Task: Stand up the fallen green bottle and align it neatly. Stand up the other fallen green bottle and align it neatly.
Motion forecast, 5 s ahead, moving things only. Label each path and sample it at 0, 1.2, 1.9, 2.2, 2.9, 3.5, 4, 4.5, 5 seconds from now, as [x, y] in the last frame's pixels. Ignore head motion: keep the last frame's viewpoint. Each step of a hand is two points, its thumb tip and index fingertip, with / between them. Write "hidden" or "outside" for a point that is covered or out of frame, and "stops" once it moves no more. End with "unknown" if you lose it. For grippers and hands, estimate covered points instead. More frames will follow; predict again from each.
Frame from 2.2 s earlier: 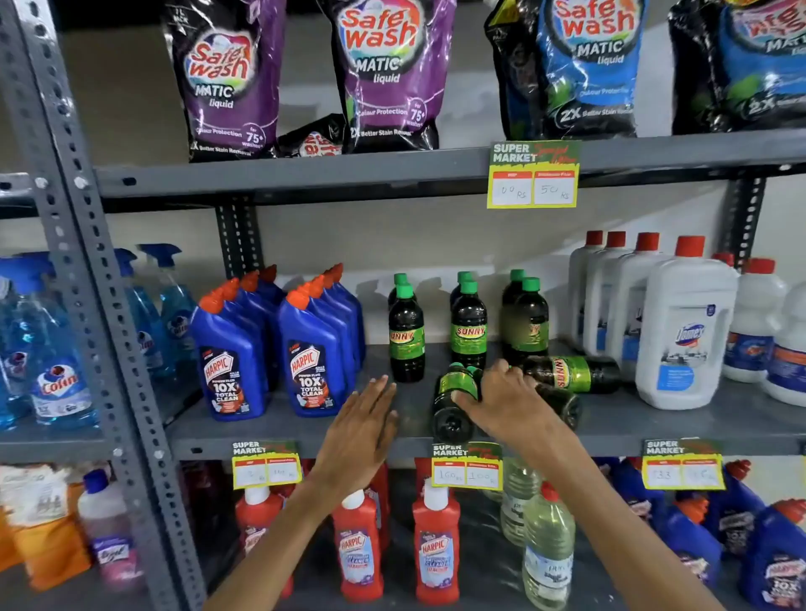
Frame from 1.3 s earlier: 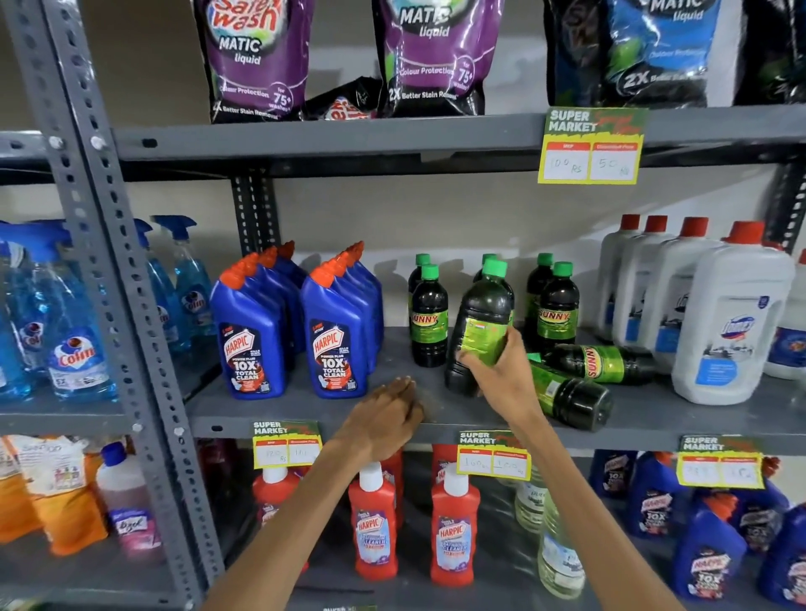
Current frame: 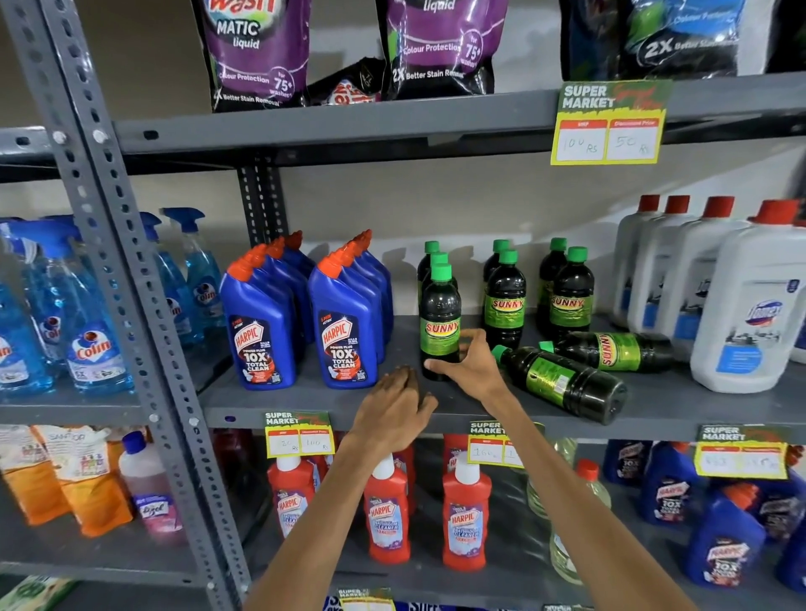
dark Sunny bottle with green cap: [563, 383] [579, 387] [543, 344] [518, 324] stops
dark Sunny bottle with green cap: [612, 352] [612, 352] [612, 352] [612, 352] [612, 352] [612, 352] [600, 352] [602, 353] [594, 326]
right hand: [425, 365]/[458, 338] [487, 368]/[498, 331] [530, 356]/[535, 339] [512, 341]/[508, 324] [515, 302]/[515, 289] [522, 303]/[513, 289] [625, 348]/[594, 316] [643, 384]/[641, 353] [579, 353]/[622, 328]

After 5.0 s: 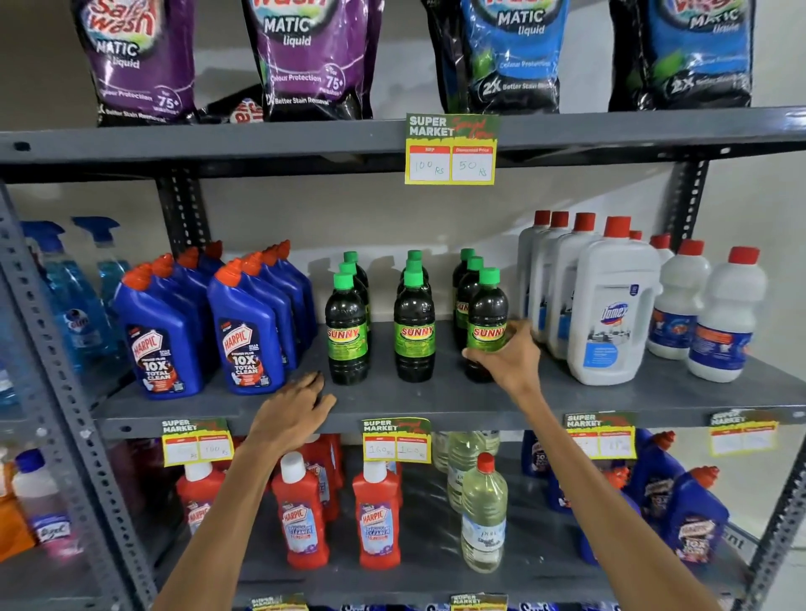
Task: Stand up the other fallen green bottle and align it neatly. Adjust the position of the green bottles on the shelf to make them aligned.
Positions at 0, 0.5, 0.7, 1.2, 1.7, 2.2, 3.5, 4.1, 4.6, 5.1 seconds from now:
left hand: [331, 393]/[323, 375] [327, 394]/[318, 386] [356, 398]/[346, 376] [439, 370]/[412, 355] [445, 370]/[417, 357] [447, 372]/[417, 356] [444, 373]/[416, 356] [370, 379]/[322, 351] [363, 377]/[337, 360] [361, 380]/[338, 363]
right hand: [463, 353]/[504, 329] [464, 366]/[507, 333] [465, 376]/[494, 343] [466, 372]/[486, 346] [470, 370]/[493, 345] [469, 370]/[497, 348] [469, 373]/[485, 346] [432, 378]/[447, 354] [397, 372]/[430, 355] [396, 374]/[429, 353]

